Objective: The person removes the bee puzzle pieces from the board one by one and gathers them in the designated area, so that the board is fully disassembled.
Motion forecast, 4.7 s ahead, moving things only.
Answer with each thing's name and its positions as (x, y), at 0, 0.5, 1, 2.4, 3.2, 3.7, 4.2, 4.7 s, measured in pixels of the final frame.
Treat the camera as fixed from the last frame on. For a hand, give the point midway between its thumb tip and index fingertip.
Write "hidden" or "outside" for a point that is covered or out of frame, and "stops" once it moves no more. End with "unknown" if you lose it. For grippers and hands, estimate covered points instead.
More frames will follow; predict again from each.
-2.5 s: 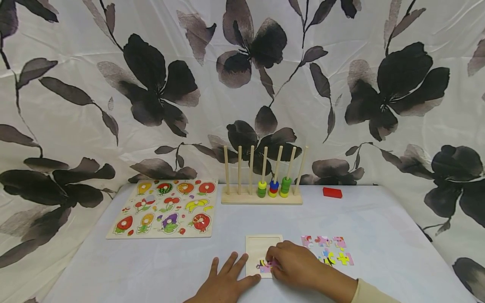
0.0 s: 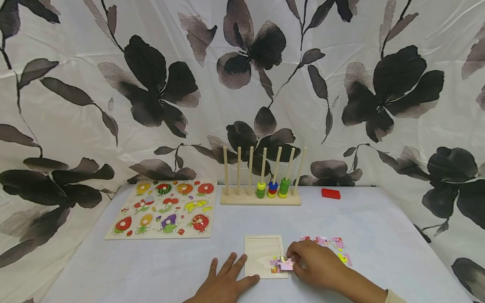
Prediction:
pink puzzle edge piece with bee stripes: (286, 264) (301, 266) (316, 266) (332, 279) (333, 278) (329, 278) hidden hidden
right hand: (283, 261) (299, 263) (313, 264) (329, 277) (329, 276) (316, 265) (294, 258) (278, 261)

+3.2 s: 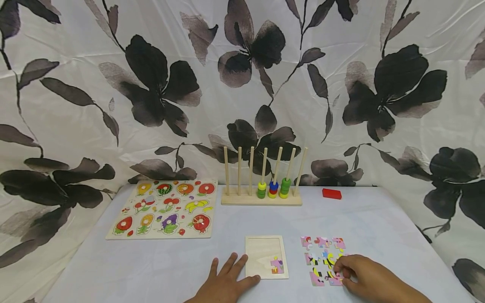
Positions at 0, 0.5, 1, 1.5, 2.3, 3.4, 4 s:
right hand: (330, 276) (317, 265) (295, 258) (279, 261) (268, 267) (266, 267) (275, 268)

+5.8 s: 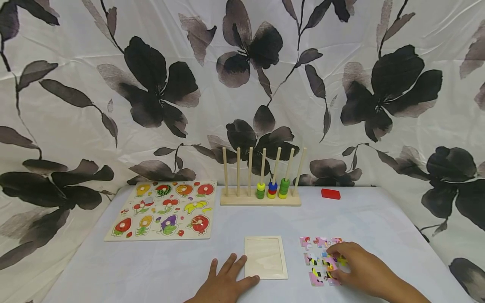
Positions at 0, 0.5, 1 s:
pink puzzle corner piece with orange patch: (331, 264) (345, 268) hidden
right hand: (321, 264) (337, 271) unknown

